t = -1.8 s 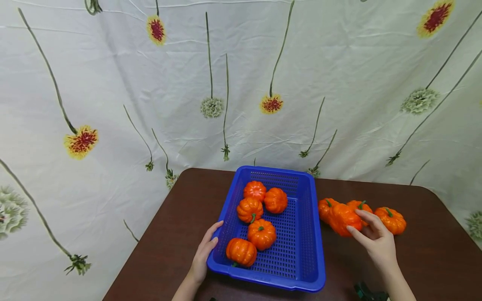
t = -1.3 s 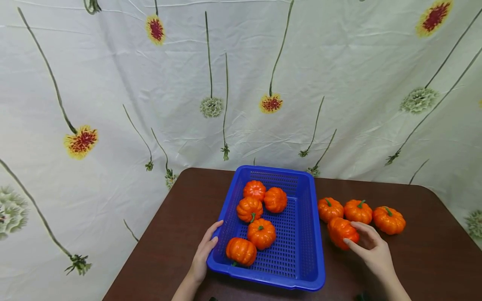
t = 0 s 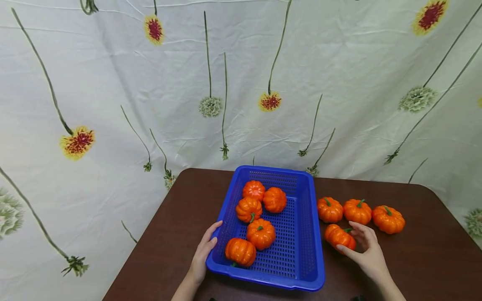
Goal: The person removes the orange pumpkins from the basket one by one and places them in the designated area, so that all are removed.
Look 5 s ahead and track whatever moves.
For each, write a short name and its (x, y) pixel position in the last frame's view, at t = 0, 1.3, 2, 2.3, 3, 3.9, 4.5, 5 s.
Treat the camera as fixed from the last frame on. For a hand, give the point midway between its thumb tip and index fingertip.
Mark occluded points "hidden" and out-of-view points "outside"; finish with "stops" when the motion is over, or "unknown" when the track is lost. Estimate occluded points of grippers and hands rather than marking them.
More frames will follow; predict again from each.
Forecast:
right hand: (335, 233) (328, 235) (336, 229) (341, 220) (311, 198) (245, 209) (235, 221) (231, 234)

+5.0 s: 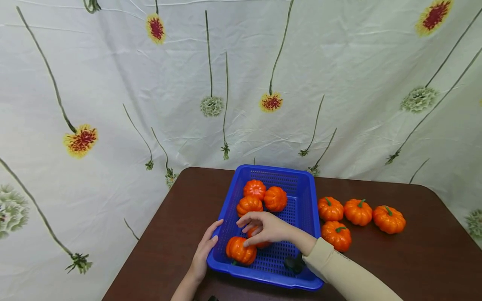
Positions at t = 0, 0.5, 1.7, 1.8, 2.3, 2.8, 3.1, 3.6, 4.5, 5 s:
orange toy pumpkin: (241, 251) (241, 252) (240, 251) (239, 248) (243, 238) (263, 223) (275, 216) (300, 210) (349, 216) (364, 225)
right hand: (232, 232) (230, 244) (231, 247) (231, 243) (235, 230) (254, 217) (267, 211) (295, 207) (342, 213) (359, 221)

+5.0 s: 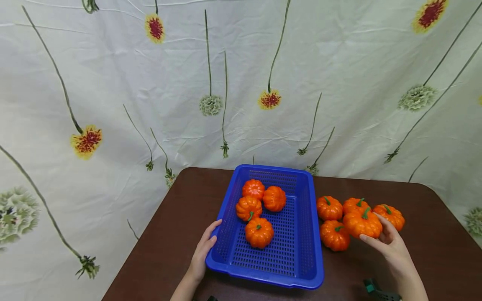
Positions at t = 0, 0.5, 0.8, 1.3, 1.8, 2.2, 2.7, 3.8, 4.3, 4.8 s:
orange toy pumpkin: (362, 224) (370, 232) (369, 237) stops
right hand: (357, 221) (366, 231) (366, 236) (363, 236) (366, 235) (372, 227) (356, 211) (282, 192) (257, 201) (246, 214)

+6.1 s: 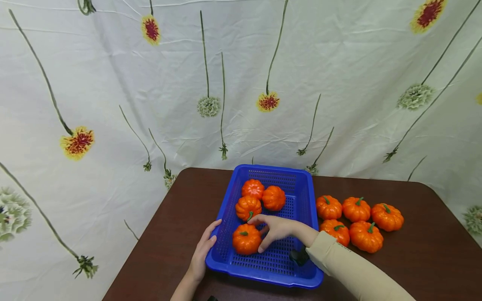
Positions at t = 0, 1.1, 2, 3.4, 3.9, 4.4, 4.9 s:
orange toy pumpkin: (246, 240) (241, 251) (245, 240) (321, 207) (357, 208) (378, 214) (395, 221)
right hand: (244, 235) (239, 241) (240, 230) (320, 202) (357, 210) (379, 219) (395, 223)

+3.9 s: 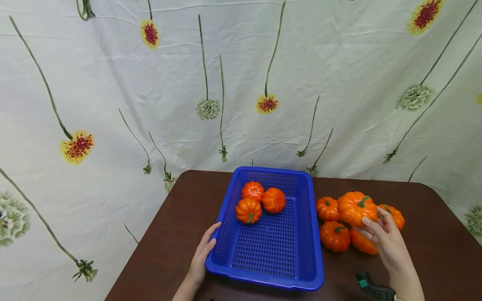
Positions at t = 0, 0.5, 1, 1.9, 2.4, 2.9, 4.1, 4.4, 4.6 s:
orange toy pumpkin: (357, 209) (379, 215) (395, 222) (402, 239) (402, 244) stops
right hand: (357, 211) (380, 220) (396, 224) (404, 237) (405, 242) (407, 242) (334, 177) (302, 172) (282, 173)

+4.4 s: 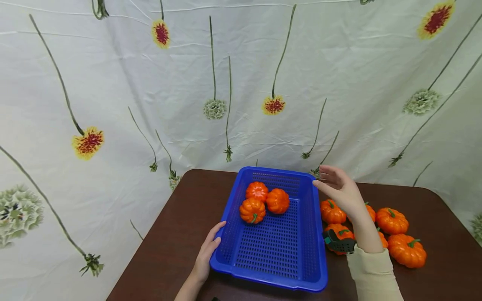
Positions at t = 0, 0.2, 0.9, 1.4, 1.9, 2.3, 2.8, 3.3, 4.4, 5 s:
orange toy pumpkin: (252, 211) (252, 211) (252, 211) (252, 211) (252, 211) (252, 212) (251, 216) (250, 218) (258, 201) (279, 199)
right hand: (308, 174) (288, 174) (255, 184) (248, 194) (244, 201) (243, 208) (246, 212) (245, 215) (256, 197) (277, 196)

